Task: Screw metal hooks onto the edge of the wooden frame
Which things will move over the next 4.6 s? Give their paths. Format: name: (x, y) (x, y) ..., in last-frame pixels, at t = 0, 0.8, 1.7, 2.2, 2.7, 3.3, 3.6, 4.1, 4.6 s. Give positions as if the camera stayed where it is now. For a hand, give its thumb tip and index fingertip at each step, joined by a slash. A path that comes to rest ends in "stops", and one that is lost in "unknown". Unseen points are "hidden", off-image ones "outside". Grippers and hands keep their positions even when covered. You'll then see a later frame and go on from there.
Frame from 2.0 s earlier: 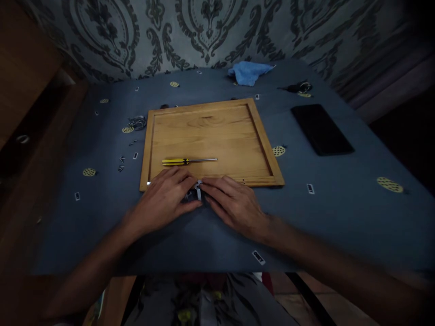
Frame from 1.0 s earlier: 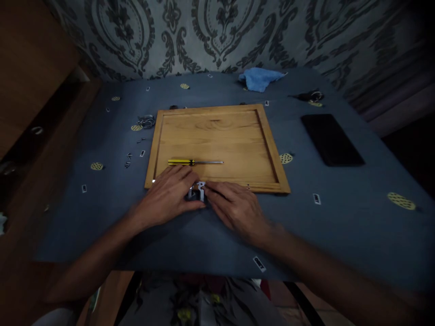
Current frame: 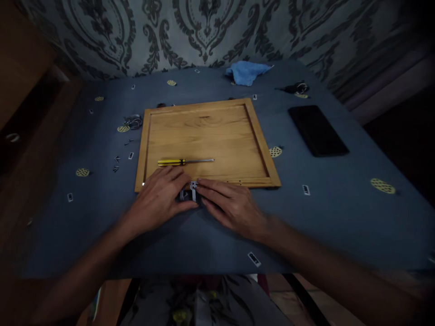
left hand: (199, 203)/(190, 186) (200, 202)/(190, 188) (200, 203)/(192, 186) (201, 204)/(194, 186) (201, 203)/(195, 186) (193, 211)/(187, 183) (200, 204)/(189, 185) stops

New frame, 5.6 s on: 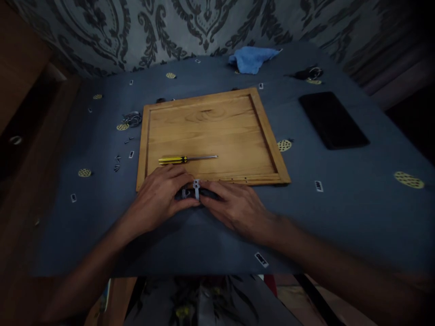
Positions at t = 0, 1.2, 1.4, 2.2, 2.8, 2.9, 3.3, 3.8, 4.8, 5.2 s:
left hand: (202, 201)/(196, 186) (200, 201)/(198, 183) (200, 202)/(198, 183) (195, 211)/(192, 182) (162, 150)/(158, 155) (151, 143)/(148, 152) (133, 137)/(132, 148) (98, 132)/(106, 138) (129, 144)/(131, 143) (129, 145)/(133, 149)

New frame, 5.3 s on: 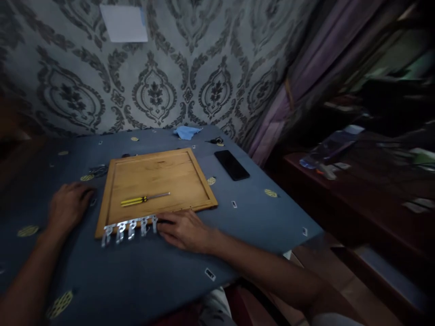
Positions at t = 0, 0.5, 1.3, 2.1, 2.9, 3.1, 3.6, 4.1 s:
left hand: (94, 189)/(96, 193) (93, 188)/(95, 190) (147, 203)/(144, 206) (153, 209)/(155, 212) (156, 210)/(158, 213) (157, 210)/(157, 212) (159, 232)/(158, 203) (158, 231)/(157, 201)

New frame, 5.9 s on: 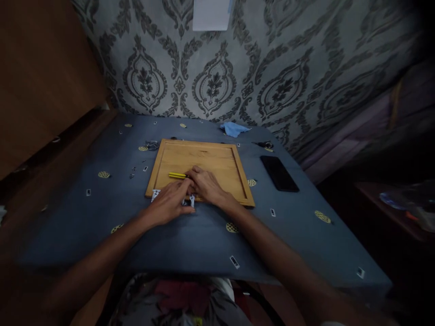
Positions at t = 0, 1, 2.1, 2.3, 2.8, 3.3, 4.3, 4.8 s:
yellow and black screwdriver: (184, 176) (209, 175) (208, 176) (208, 176) (207, 177) (203, 173) (199, 172) (208, 172)
right hand: (189, 180)/(185, 179) (200, 178)/(203, 173) (200, 180)/(202, 174) (200, 179)/(201, 174) (198, 181)/(199, 175) (196, 175)/(199, 179) (193, 174)/(191, 171) (202, 167)/(207, 169)

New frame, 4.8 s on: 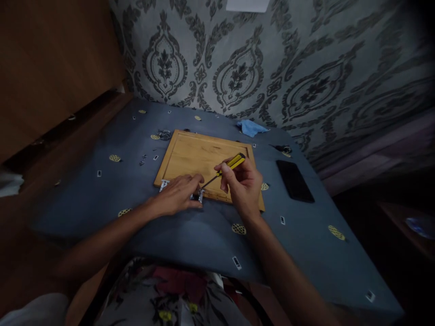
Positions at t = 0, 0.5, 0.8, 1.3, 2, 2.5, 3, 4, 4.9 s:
yellow and black screwdriver: (226, 168) (224, 171) (223, 173) (222, 174) (226, 174) (225, 173) (218, 173) (218, 174) (222, 172)
right hand: (220, 163)/(223, 166) (216, 167)/(220, 170) (217, 169)/(217, 168) (214, 172)/(216, 174) (222, 170)/(222, 175) (220, 170)/(222, 177) (217, 172)/(211, 168) (210, 176)/(212, 172) (215, 173)/(219, 174)

